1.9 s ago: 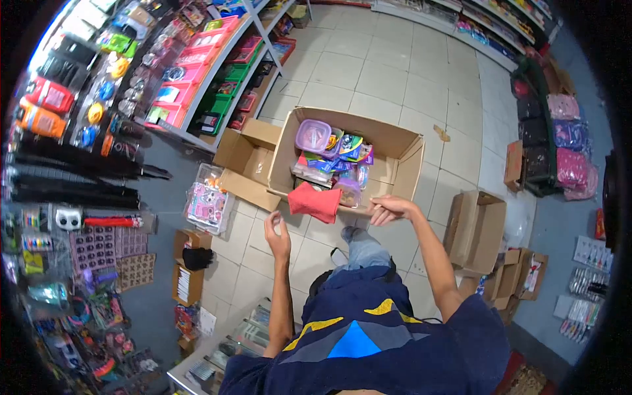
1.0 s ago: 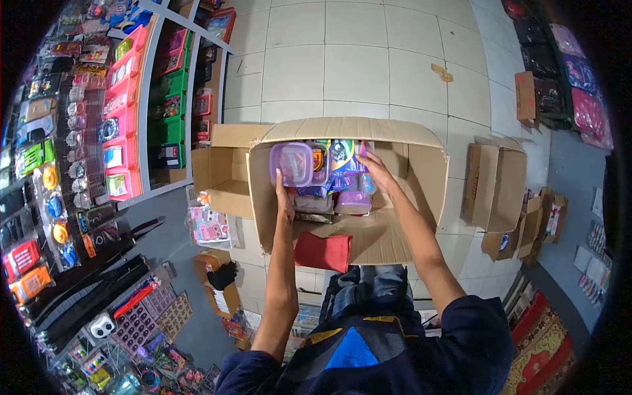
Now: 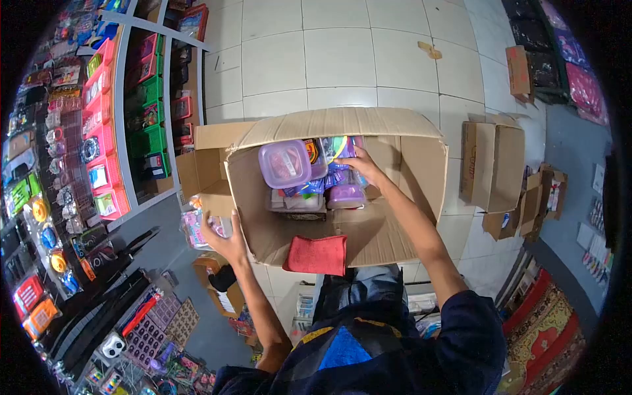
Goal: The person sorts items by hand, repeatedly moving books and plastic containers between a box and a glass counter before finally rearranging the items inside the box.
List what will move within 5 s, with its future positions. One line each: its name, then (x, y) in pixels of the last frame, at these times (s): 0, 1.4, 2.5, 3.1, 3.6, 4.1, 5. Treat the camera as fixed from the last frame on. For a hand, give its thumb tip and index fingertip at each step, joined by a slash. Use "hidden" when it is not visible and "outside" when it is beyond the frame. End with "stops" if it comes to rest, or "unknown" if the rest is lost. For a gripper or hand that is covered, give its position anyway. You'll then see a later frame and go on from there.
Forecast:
purple-lidded plastic container: (284, 164) (311, 167) (352, 176) (375, 175) (386, 173) stops
stack of colorful flat packets: (336, 158) (342, 166) (347, 189) (363, 182) (363, 172) (353, 176) (353, 176)
yellow printed packet: hidden hidden (307, 159) (307, 159) (307, 159) (308, 160) (377, 147)
left hand: (230, 214)/(210, 214) (286, 178)/(277, 172) (337, 198)/(314, 194) (386, 195)/(361, 206) (387, 202)/(368, 200) (313, 190)/(299, 186) (299, 188)/(283, 175)
right hand: (339, 161)/(339, 150) (347, 161)/(340, 159) (375, 142)/(382, 142) (363, 149)/(368, 126) (365, 139)/(374, 122) (333, 158)/(343, 144) (352, 215)/(354, 202)

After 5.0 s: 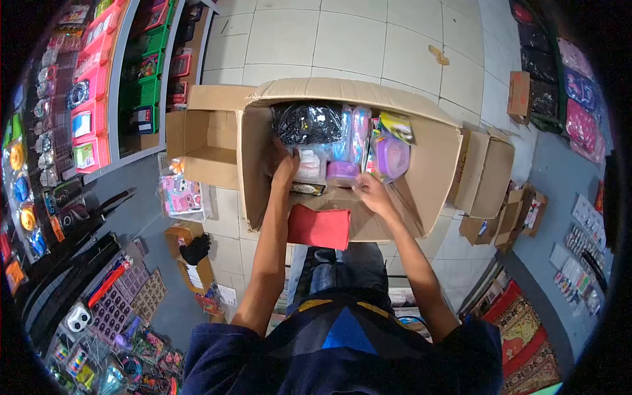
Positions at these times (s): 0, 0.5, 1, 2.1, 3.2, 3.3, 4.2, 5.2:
small purple plastic container: (343, 173) (340, 177) (399, 167) (391, 158) stops
clear container with white contents: (304, 164) (300, 164) (299, 167) (297, 169) (411, 170) stops
left hand: (301, 157)/(286, 141) (292, 184)/(296, 162) (294, 180)/(303, 165) (287, 180)/(282, 177) (400, 160)/(387, 143) (373, 154)/(359, 143) (298, 127)/(297, 129) (298, 170)/(293, 158)
right hand: (355, 190)/(358, 178) (349, 187)/(346, 164) (405, 171)/(393, 156) (327, 180)/(327, 176) (438, 199)/(452, 189) (443, 197)/(458, 188) (388, 198)/(390, 193) (328, 168)/(327, 160)

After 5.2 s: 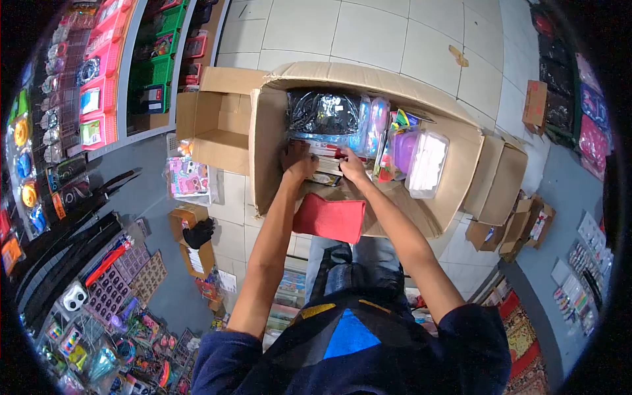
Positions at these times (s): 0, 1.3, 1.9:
stack of small books: (323, 156) (311, 152) (316, 151)
left hand: (311, 158)/(306, 146) (308, 180)/(316, 169) (300, 181)/(313, 166)

